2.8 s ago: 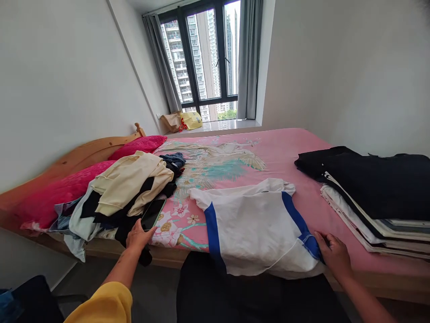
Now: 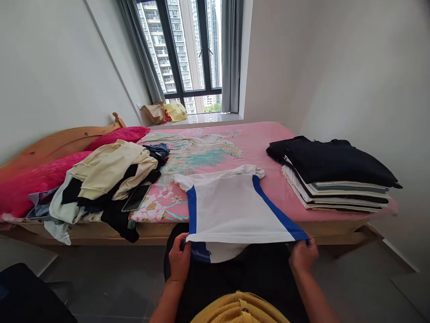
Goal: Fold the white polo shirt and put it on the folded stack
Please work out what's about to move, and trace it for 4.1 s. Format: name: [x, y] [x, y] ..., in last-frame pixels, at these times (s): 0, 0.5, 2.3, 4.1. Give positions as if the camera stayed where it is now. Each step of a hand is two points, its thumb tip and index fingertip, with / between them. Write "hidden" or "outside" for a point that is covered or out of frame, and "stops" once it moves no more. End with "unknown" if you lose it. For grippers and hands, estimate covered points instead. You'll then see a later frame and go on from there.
white polo shirt with blue trim: [232, 211] [231, 212] [221, 136] [225, 241]
left hand: [189, 240]/[188, 235] [182, 242]/[185, 238] [106, 70]/[107, 72] [166, 282]/[169, 281]

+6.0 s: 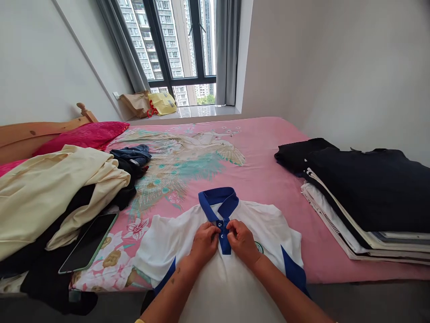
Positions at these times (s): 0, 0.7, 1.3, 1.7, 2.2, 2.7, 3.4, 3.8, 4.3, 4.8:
white polo shirt with blue trim: [225, 278] [223, 295] [227, 299] [228, 301] [228, 302] [227, 304] [229, 304] [229, 305] [229, 307] [228, 301]
left hand: [217, 234]/[221, 234] [220, 237]/[223, 236] [223, 239]/[225, 239] [224, 242]/[225, 243] [226, 241]/[225, 242] [225, 245]/[222, 238] [228, 242]/[221, 234] [225, 242]/[223, 235] [219, 237]/[222, 237] [220, 229]/[224, 227]
right hand: [232, 232]/[227, 229] [225, 241]/[228, 239] [229, 237]/[230, 242] [231, 239]/[229, 241] [230, 239]/[227, 239] [228, 244]/[228, 246] [229, 241]/[229, 242] [228, 240]/[231, 242] [223, 228]/[232, 228] [230, 228]/[230, 229]

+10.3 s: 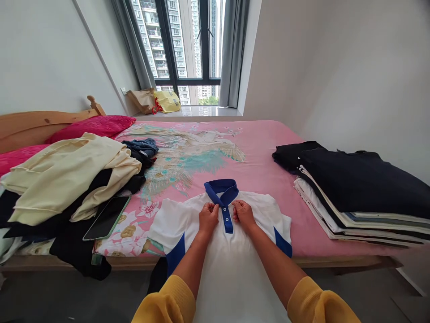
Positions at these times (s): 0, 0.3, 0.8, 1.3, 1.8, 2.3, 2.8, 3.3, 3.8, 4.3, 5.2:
white polo shirt with blue trim: [229, 270] [229, 265] [229, 254] [230, 253] [229, 255] [230, 253] [226, 252] [228, 250] [231, 242] stops
left hand: [218, 204]/[217, 208] [209, 200]/[210, 203] [207, 185]/[205, 187] [205, 186]/[206, 189] [206, 190]/[208, 194] [206, 189]/[205, 189] [182, 206]/[179, 206] [189, 196]/[192, 194] [237, 187]/[243, 187] [237, 184]/[241, 184] [237, 181]/[240, 182]
right hand: [233, 202]/[232, 205] [239, 193]/[239, 197] [235, 185]/[235, 187] [236, 185]/[235, 187] [242, 188]/[241, 188] [238, 184]/[237, 183] [262, 198]/[264, 199] [251, 189]/[249, 189] [246, 194]/[243, 187] [244, 193]/[246, 194] [234, 203]/[235, 211]

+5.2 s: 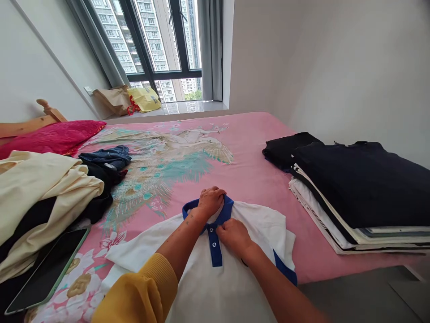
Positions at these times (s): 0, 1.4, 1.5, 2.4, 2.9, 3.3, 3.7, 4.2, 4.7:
white polo shirt with blue trim: [218, 284] [216, 281] [217, 283] [211, 294] [216, 291] [216, 292] [215, 297] outside [108, 157]
left hand: [223, 196]/[227, 195] [181, 212]/[188, 213] [182, 212]/[190, 213] [172, 216]/[175, 208] [151, 230]/[149, 238] [160, 226]/[162, 228] [161, 229]/[157, 231] [87, 221]/[86, 219] unknown
right hand: [222, 225]/[223, 235] [229, 201]/[225, 203] [224, 202]/[219, 201] [203, 206]/[204, 208] [265, 210]/[267, 215] [253, 209]/[251, 208] [251, 207]/[251, 209] [299, 157]/[286, 162] [303, 59]/[296, 78]

